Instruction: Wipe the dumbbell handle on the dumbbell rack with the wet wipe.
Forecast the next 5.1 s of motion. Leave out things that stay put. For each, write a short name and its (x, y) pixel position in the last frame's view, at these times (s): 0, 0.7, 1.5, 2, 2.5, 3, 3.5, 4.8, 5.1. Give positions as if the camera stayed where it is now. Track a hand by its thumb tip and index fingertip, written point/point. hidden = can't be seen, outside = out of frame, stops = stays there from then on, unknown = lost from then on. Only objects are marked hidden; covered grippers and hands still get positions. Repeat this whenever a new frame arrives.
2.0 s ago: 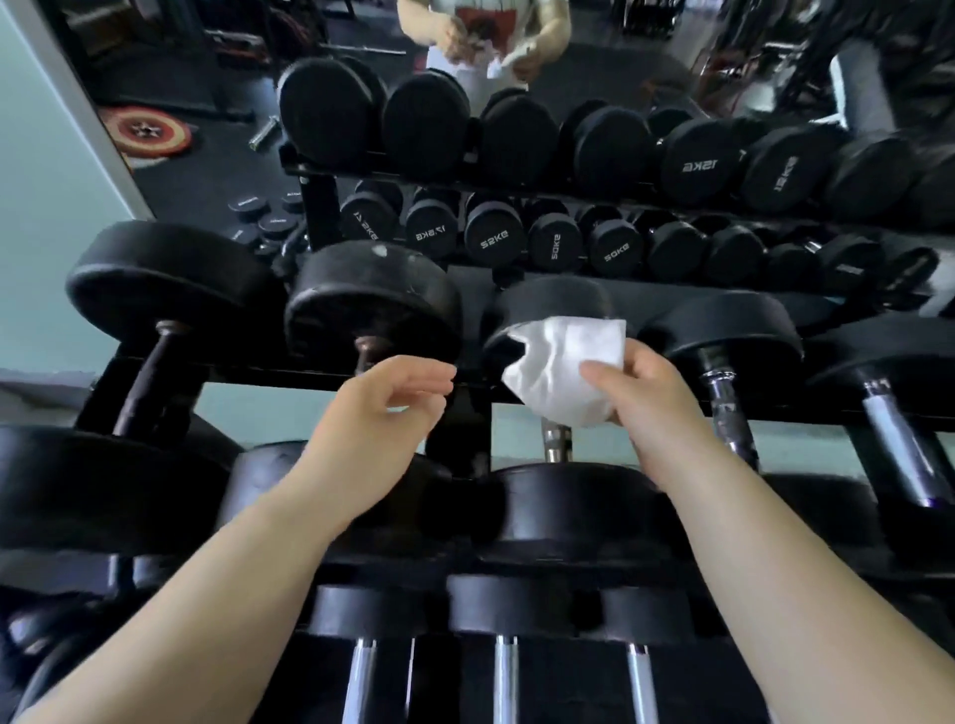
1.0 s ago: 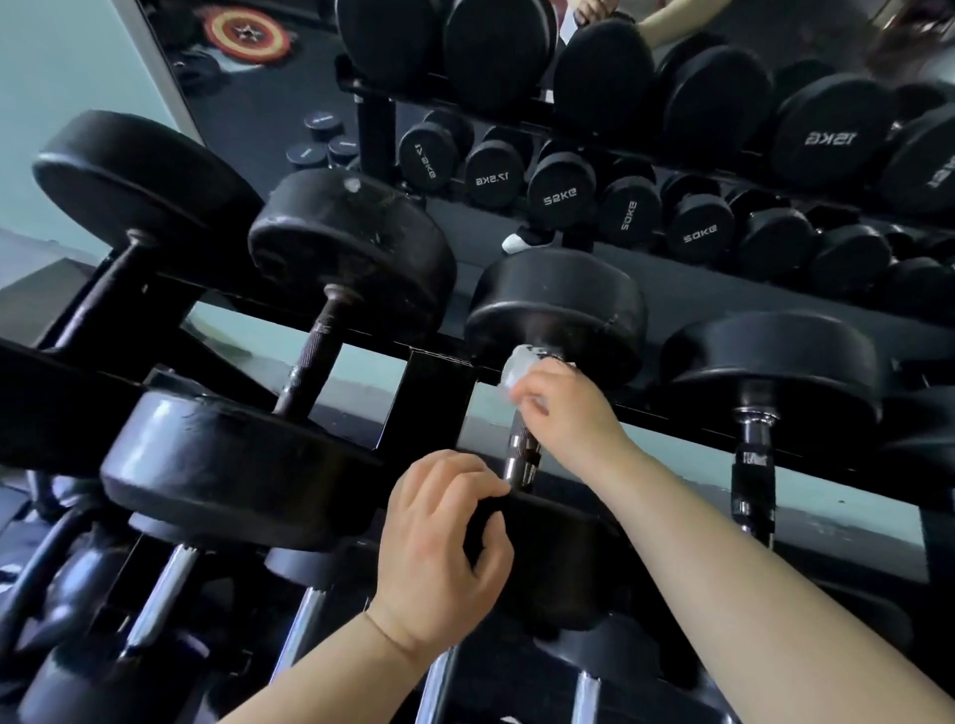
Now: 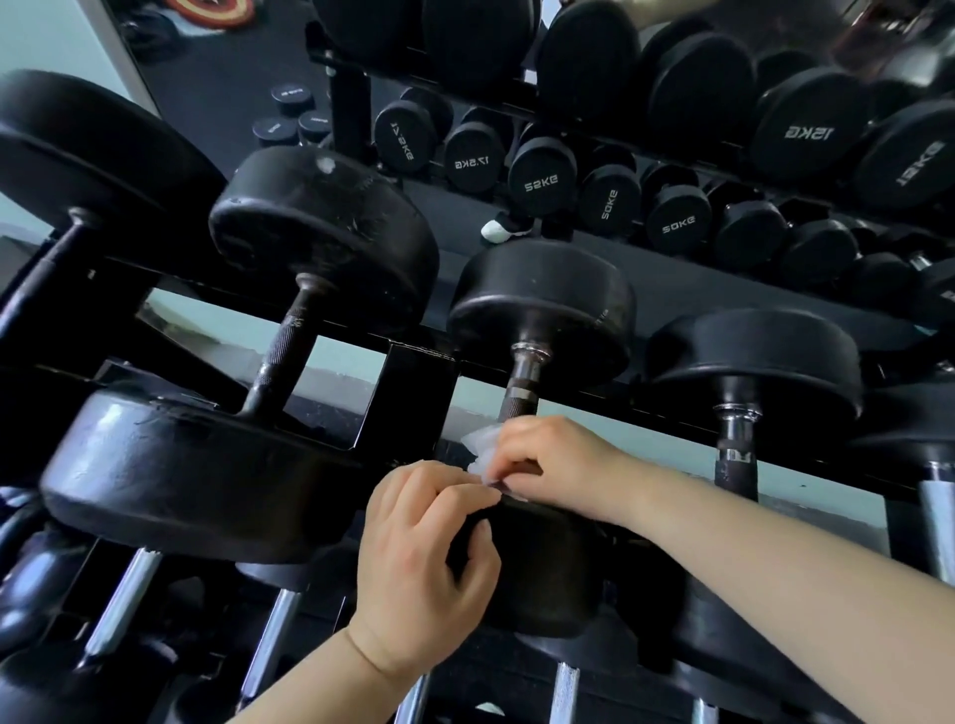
white wet wipe: (483, 451) (565, 403) (532, 464) (524, 445) (535, 414) (568, 440) (467, 382) (503, 407) (505, 400)
left hand: (475, 511)/(492, 482) (472, 510)/(489, 482) (473, 512)/(490, 484) (472, 507)/(490, 482) (469, 506)/(491, 484) (491, 491)/(512, 478) (449, 349)/(447, 351) (493, 395)/(509, 386) (501, 385)/(510, 376)
right hand: (496, 468)/(474, 473) (561, 393)/(553, 382) (519, 455)/(520, 449) (514, 427)/(510, 424) (535, 388)/(523, 387) (560, 414)/(560, 414) (551, 423)/(546, 417) (564, 474)/(545, 492) (562, 473)/(542, 492)

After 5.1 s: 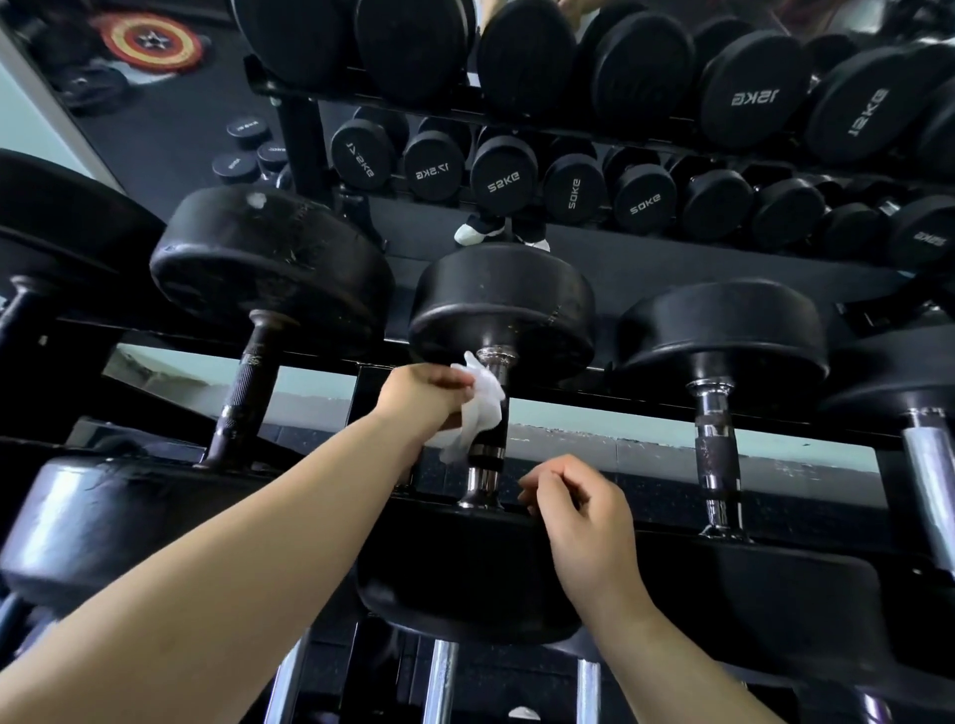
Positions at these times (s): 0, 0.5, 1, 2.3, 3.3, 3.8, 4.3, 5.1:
white wet wipe: (475, 406) (486, 399) (465, 415) (430, 402) (860, 435) (723, 441) (706, 425) (710, 487)
left hand: (469, 392)/(476, 382) (473, 407)/(492, 394) (465, 425)/(498, 405) (401, 391)/(424, 366) (749, 534)/(749, 529) (788, 561)/(775, 550) (778, 559)/(778, 541) (768, 560)/(773, 545)
right hand: (533, 473)/(513, 496) (532, 473)/(512, 494) (532, 470)/(515, 498) (537, 446)/(541, 416) (877, 445)/(883, 437) (722, 475)/(702, 436) (710, 429)/(704, 438) (717, 482)/(699, 482)

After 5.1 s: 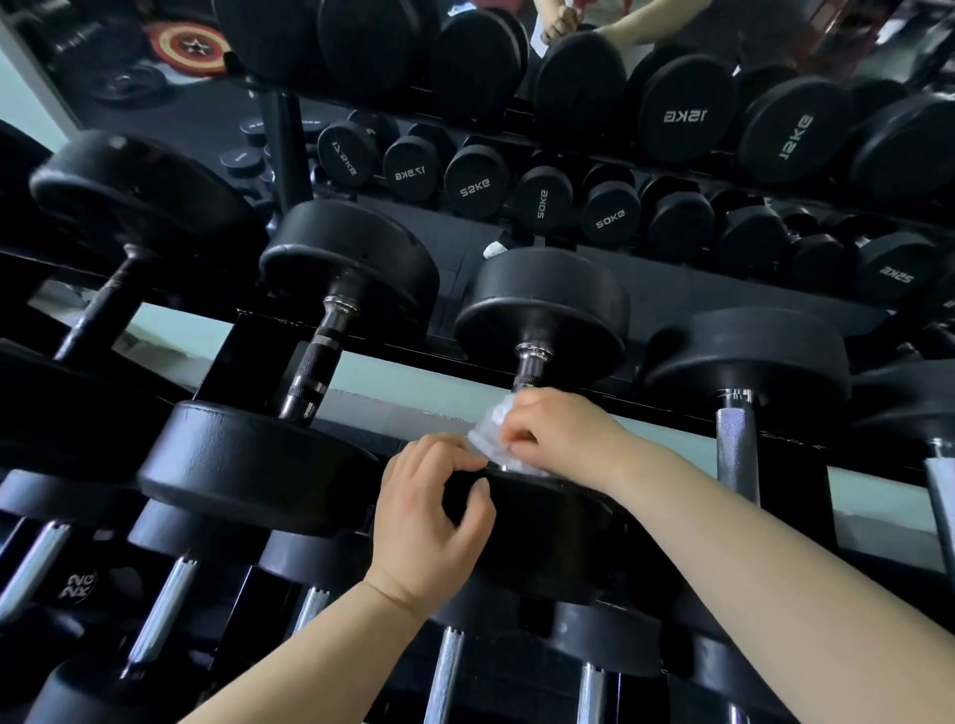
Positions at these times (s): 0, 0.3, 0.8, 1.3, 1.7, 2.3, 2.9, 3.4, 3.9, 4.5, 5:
white wet wipe: (500, 436) (525, 387) (543, 413) (541, 444) (538, 445) (504, 406) (495, 411) (489, 373) (452, 402) (518, 400) (523, 439)
left hand: (479, 477)/(486, 465) (479, 477)/(486, 466) (478, 479)/(487, 464) (476, 478)/(485, 463) (477, 477)/(486, 461) (476, 478)/(485, 462) (502, 428)/(481, 358) (474, 368)/(468, 381) (440, 382)/(434, 394) (510, 371)/(515, 398) (519, 437)/(510, 424)
right hand: (501, 429)/(497, 433) (530, 401)/(522, 407) (538, 408)/(531, 401) (534, 432)/(535, 443) (532, 439)/(537, 448) (529, 422)/(525, 433) (516, 411)/(506, 408) (583, 438)/(557, 448) (585, 450)/(557, 456) stops

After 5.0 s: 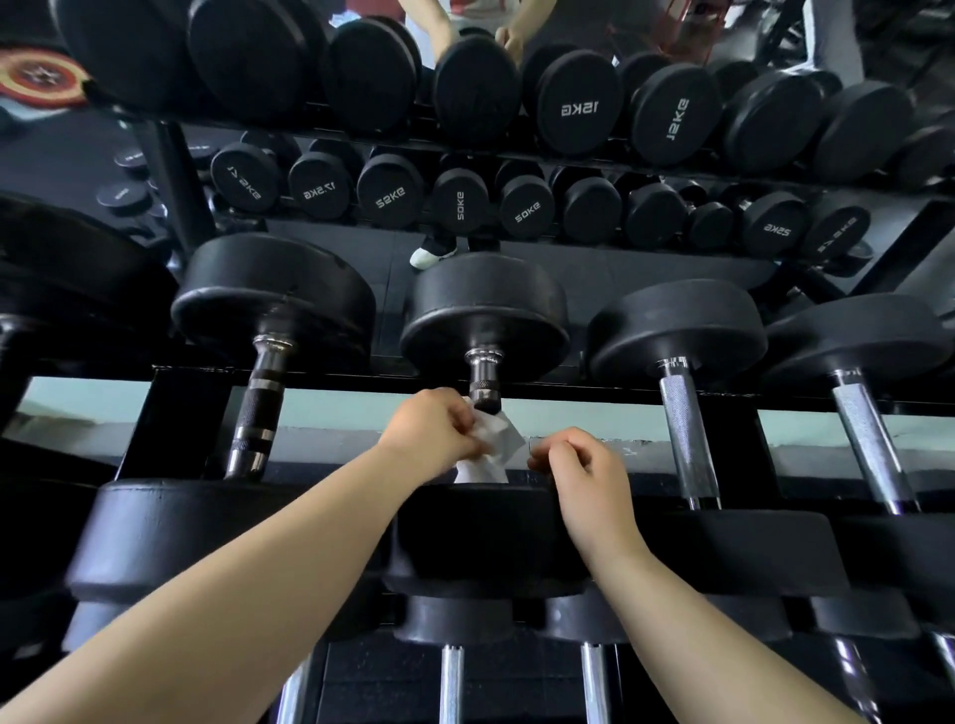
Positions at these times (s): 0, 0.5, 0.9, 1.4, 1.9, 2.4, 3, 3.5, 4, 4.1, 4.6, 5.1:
white wet wipe: (489, 445) (484, 434) (480, 446) (460, 452) (458, 461) (454, 426) (497, 432) (869, 474) (788, 416) (755, 394) (677, 392) (676, 406)
left hand: (485, 443)/(474, 433) (469, 412)/(472, 404) (458, 423)/(474, 417) (457, 435)/(469, 414) (445, 450)/(480, 438) (437, 429)/(474, 406) (493, 418)/(497, 377) (731, 527)/(735, 503) (767, 510)/(769, 523) (765, 497)/(794, 524) (790, 497)/(771, 517) (784, 501)/(750, 518)
right hand: (551, 445)/(528, 458) (552, 445)/(529, 459) (542, 442)/(520, 462) (546, 449)/(527, 460) (546, 449)/(526, 461) (544, 446)/(527, 462) (537, 421)/(519, 407) (893, 451)/(904, 451) (817, 394)/(794, 380) (786, 377)/(762, 364) (686, 416)/(677, 414) (686, 412)/(668, 392)

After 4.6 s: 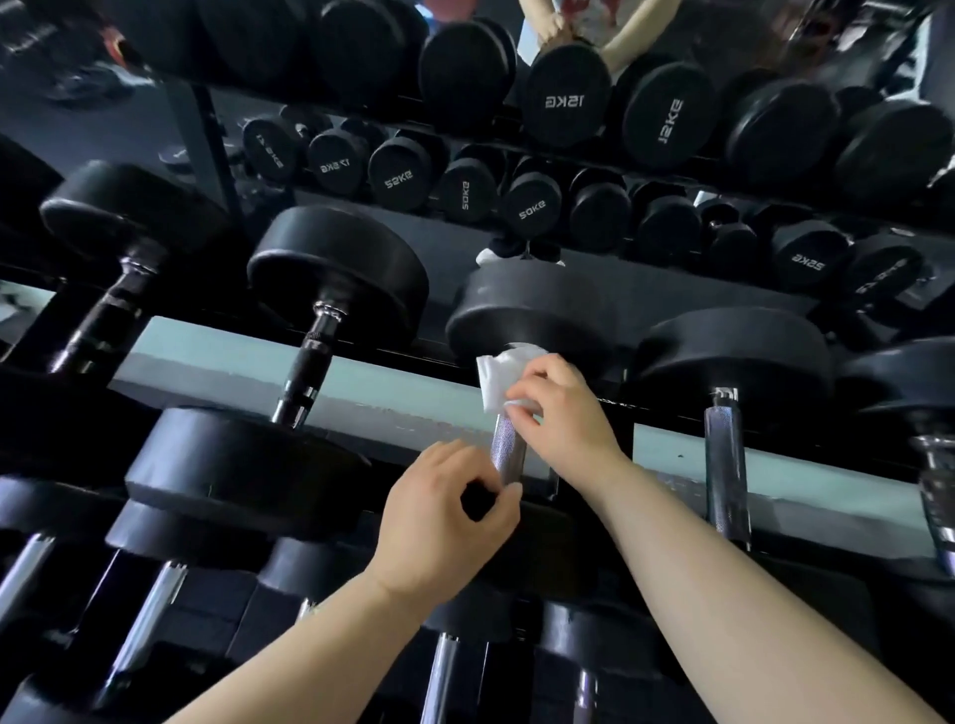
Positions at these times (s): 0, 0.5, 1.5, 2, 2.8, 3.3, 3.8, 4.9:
white wet wipe: (507, 376) (507, 391) (482, 467) (527, 429) (514, 413) (522, 393) (517, 406) (500, 428)
left hand: (517, 484)/(491, 500) (510, 487)/(486, 502) (481, 489)/(468, 485) (478, 489)/(469, 480) (476, 487)/(469, 482) (475, 491)/(461, 496) (485, 477)/(480, 467) (500, 378)/(489, 424)
right hand: (508, 402)/(507, 400) (512, 398)/(506, 377) (494, 460)/(484, 463) (515, 429)/(517, 413) (511, 411)/(523, 404) (528, 397)/(524, 384) (521, 407)/(517, 408) (579, 452)/(558, 461)

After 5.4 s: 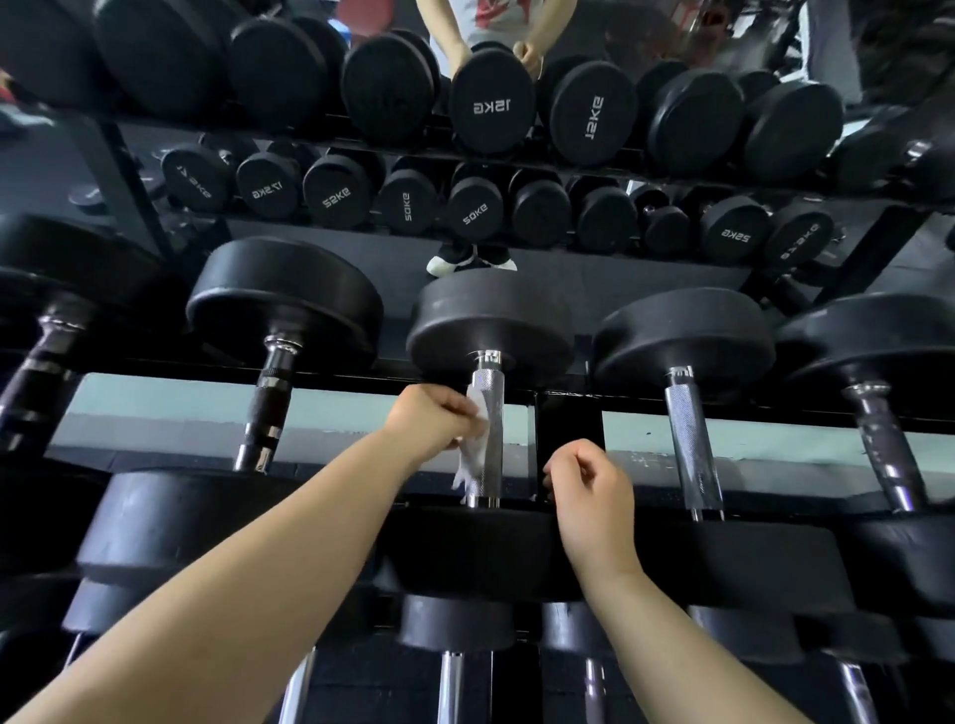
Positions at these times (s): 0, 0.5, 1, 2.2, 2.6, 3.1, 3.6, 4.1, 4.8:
white wet wipe: (473, 443) (466, 453) (471, 433) (476, 418) (484, 426) (462, 473) (442, 460) (513, 435) (823, 433)
left hand: (483, 428)/(477, 417) (479, 434)/(480, 425) (474, 418)/(474, 406) (477, 387)/(480, 395) (448, 439)/(477, 420) (438, 468)/(477, 461) (414, 480)/(462, 457) (494, 408)/(518, 401) (736, 499)/(750, 507)
right hand: (556, 455)/(543, 475) (552, 456)/(539, 475) (548, 456)/(535, 475) (545, 460)/(532, 478) (544, 461)/(530, 477) (539, 462)/(530, 485) (542, 464)/(532, 485) (560, 406)/(521, 407) (837, 397)/(820, 384)

